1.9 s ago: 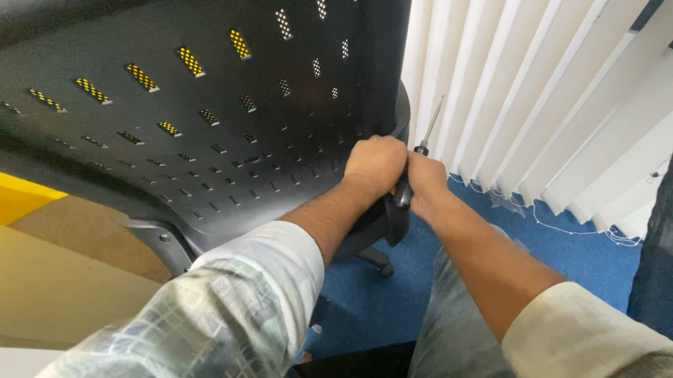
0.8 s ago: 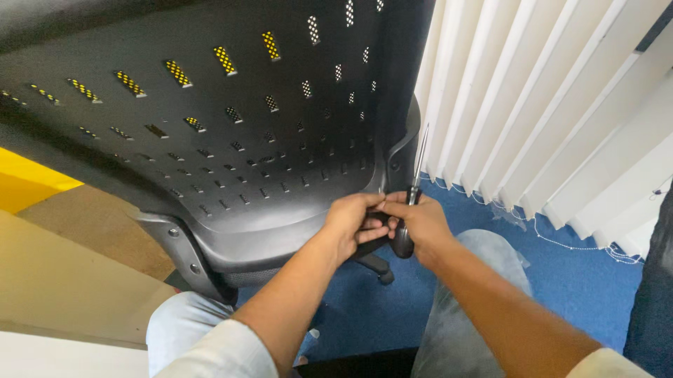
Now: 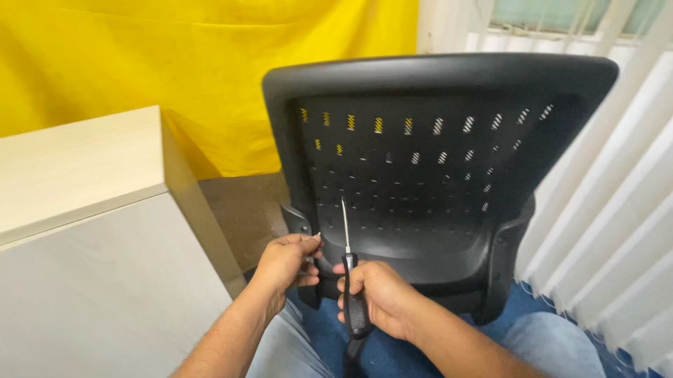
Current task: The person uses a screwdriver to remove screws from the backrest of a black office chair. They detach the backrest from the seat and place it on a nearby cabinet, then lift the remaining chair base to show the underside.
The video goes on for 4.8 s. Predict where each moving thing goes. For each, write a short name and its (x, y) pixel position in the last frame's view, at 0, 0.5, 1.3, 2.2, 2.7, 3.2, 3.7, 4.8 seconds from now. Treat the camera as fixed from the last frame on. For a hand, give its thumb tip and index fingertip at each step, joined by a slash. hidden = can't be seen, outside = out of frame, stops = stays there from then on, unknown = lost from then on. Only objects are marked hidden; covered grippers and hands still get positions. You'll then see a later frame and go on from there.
black office chair: (415, 194) (415, 194) (415, 194) (407, 182) (386, 181) (379, 185) (373, 185) (377, 164)
black-handled screwdriver: (350, 265) (277, 251) (270, 258) (492, 269) (514, 261) (512, 266) (510, 272) (503, 290)
small metal screw: (319, 235) (204, 188) hidden (98, 172) hidden hidden hidden hidden
left hand: (317, 238)/(320, 248) (200, 194)/(196, 192) (136, 177)/(120, 180) (290, 208)/(267, 191) (314, 240)/(290, 235) (307, 254)/(294, 245) (298, 259)/(265, 243) (477, 215)/(487, 207)
right hand: (351, 288)/(335, 271) (282, 264)/(276, 266) (275, 269)/(267, 266) (475, 278)/(477, 285) (498, 261)/(499, 261) (498, 266)/(494, 260) (497, 271)/(494, 273) (510, 303)/(510, 302)

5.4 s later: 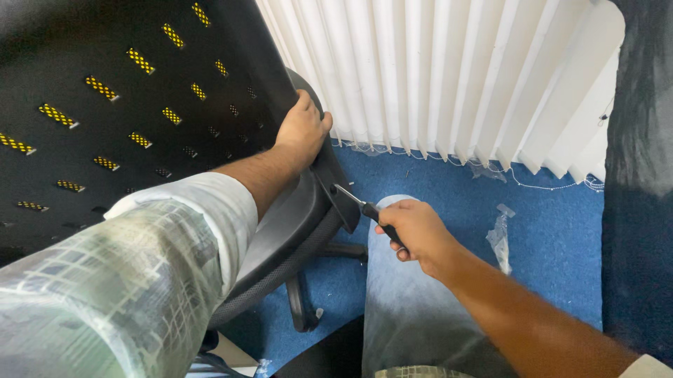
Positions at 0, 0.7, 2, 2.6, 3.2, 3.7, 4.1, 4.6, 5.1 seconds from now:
black office chair: (173, 142) (170, 141) (177, 138) (182, 138) (179, 138) stops
left hand: (315, 137)/(325, 111) (299, 168)/(325, 110) (301, 163)/(318, 116) (301, 164)/(318, 117) (300, 163)/(318, 116) (303, 160)/(320, 114) (302, 158)/(319, 114) (310, 148)/(323, 111) (321, 132)/(321, 114)
right hand: (382, 218)/(380, 224) (377, 227)/(378, 219) (374, 223)/(371, 227) (385, 211)/(378, 224) (366, 225)/(367, 217) (374, 219)/(376, 225) (367, 219)/(366, 209) (385, 210)/(368, 223) (370, 223)/(378, 223)

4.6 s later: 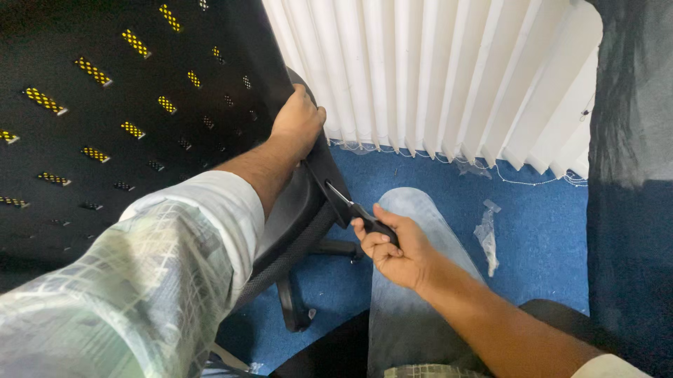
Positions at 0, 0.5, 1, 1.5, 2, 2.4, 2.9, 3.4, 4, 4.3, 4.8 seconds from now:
left hand: (300, 148)/(313, 111) (311, 131)/(311, 114) (293, 157)/(307, 114) (291, 157)/(305, 117) (293, 159)/(307, 115) (292, 157)/(308, 112) (307, 135)/(307, 118) (312, 132)/(307, 117) (307, 132)/(305, 114) (312, 128)/(309, 112) (312, 129)/(309, 114)
right hand: (376, 208)/(360, 221) (362, 221)/(370, 221) (360, 214)/(351, 226) (369, 221)/(361, 226) (366, 226)/(368, 230) (373, 219)/(370, 220) (372, 220)/(375, 227) (379, 208)/(361, 225) (375, 216)/(369, 220) (371, 205)/(359, 217) (383, 208)/(377, 218)

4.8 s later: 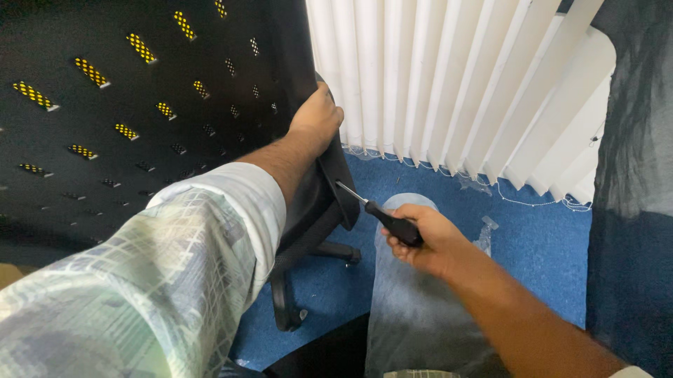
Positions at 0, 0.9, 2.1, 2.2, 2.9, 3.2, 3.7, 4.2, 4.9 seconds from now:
right hand: (395, 212)/(388, 222) (395, 213)/(386, 220) (381, 216)/(372, 226) (378, 229)/(376, 233) (388, 215)/(364, 228) (386, 216)/(391, 224) (391, 213)/(370, 226) (391, 214)/(385, 228) (384, 223)/(390, 225)

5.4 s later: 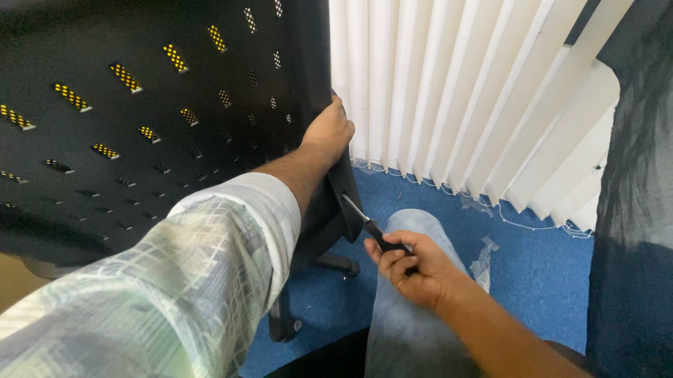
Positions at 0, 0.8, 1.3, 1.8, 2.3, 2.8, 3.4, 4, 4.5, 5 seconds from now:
right hand: (390, 237)/(377, 245) (384, 235)/(373, 247) (392, 236)/(386, 252) (387, 252)/(389, 251) (390, 236)/(390, 242) (383, 243)/(381, 234) (388, 230)/(389, 243) (386, 236)/(384, 230) (386, 239)/(386, 226) (394, 229)/(382, 242)

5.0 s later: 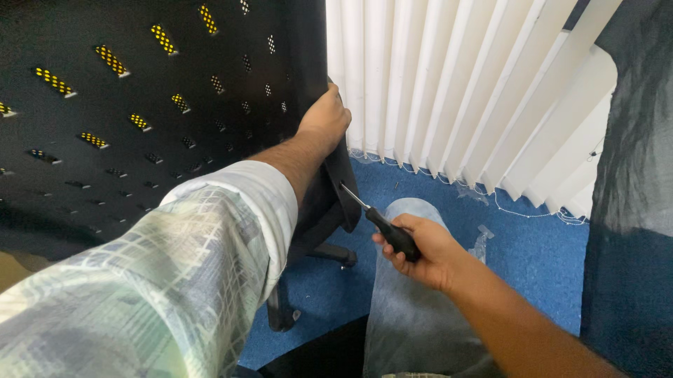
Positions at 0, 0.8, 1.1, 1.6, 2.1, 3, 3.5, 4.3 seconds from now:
black office chair: (205, 126) (202, 124) (198, 125) (181, 132) (201, 124) (206, 125) (207, 126) (204, 121)
right hand: (392, 219)/(379, 232) (382, 227)/(377, 221) (409, 213)/(386, 232) (394, 216)/(389, 229) (390, 230)/(386, 218) (405, 216)/(379, 235) (401, 217)/(382, 237) (383, 224)/(377, 236)

